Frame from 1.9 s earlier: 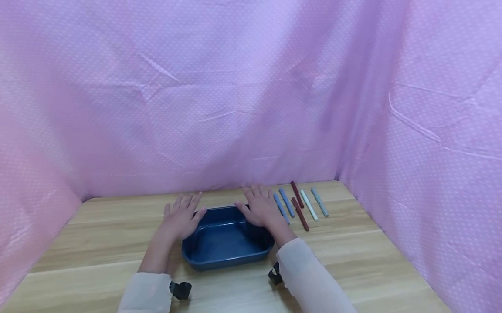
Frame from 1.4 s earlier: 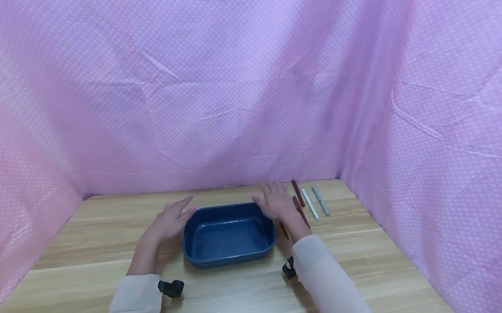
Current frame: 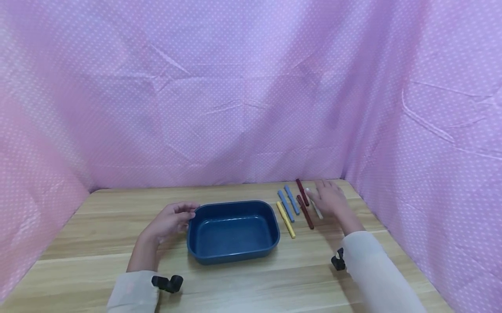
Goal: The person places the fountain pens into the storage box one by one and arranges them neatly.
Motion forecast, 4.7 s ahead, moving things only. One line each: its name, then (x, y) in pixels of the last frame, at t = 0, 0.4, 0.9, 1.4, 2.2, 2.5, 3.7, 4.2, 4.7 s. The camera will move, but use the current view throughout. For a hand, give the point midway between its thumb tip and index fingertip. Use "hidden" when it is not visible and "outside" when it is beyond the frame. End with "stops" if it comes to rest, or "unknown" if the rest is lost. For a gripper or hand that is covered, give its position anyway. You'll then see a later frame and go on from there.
grey-green fountain pen: (324, 200) (324, 200) (324, 200) (324, 200) (322, 200) (323, 199) (315, 185) (303, 183) (292, 185)
right hand: (311, 186) (321, 191) (326, 197) (326, 197) (322, 199) (321, 200) (314, 184) (302, 181) (290, 184)

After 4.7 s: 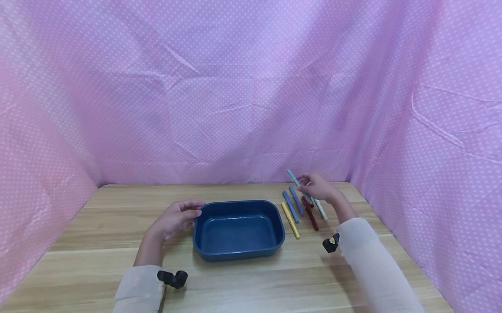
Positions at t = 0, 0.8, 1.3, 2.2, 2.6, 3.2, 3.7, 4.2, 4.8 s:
grey-green fountain pen: (299, 185) (282, 192) (273, 201) (275, 204) (267, 201) (260, 204) (250, 213) (241, 223) (232, 229)
right hand: (296, 185) (279, 191) (272, 199) (270, 201) (265, 200) (257, 202) (247, 209) (238, 220) (230, 228)

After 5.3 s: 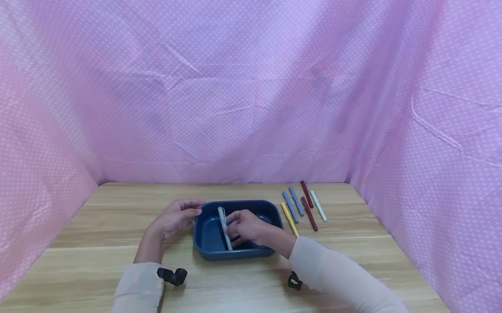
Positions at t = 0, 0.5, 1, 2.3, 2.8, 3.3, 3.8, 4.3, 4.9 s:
grey-green fountain pen: (225, 229) (220, 228) (214, 230) stops
right hand: (222, 229) (217, 229) (210, 232) (209, 236) (210, 235) (213, 234) (215, 229) (221, 221) (237, 207)

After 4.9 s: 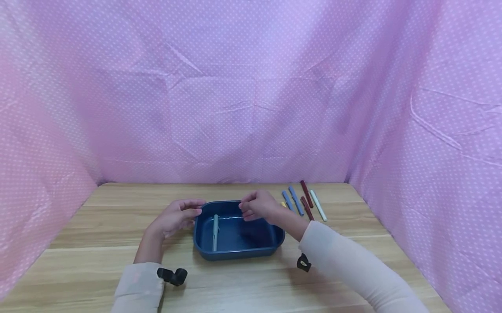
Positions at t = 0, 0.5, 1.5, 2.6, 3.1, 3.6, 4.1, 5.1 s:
right hand: (238, 207) (251, 197) (281, 193) (314, 200) (320, 203) stops

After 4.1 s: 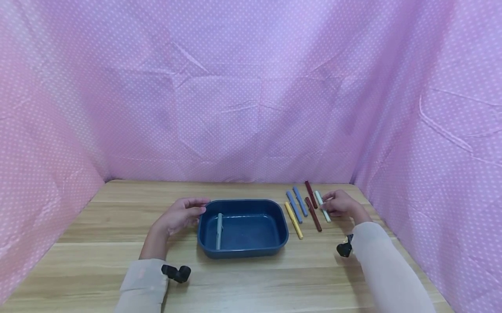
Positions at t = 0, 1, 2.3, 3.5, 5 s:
pale mint-white fountain pen: (322, 206) (323, 205) (318, 202) (304, 198) (276, 205)
right hand: (321, 206) (322, 205) (318, 201) (302, 197) (272, 204)

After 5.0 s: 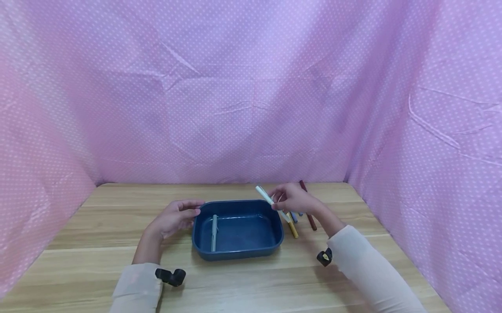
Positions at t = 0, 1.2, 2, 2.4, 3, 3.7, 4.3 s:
pale mint-white fountain pen: (273, 204) (252, 223) (240, 232) (235, 233) (229, 234) (224, 234) (221, 234)
right hand: (268, 203) (246, 223) (235, 232) (231, 236) (224, 236) (220, 236) (218, 237)

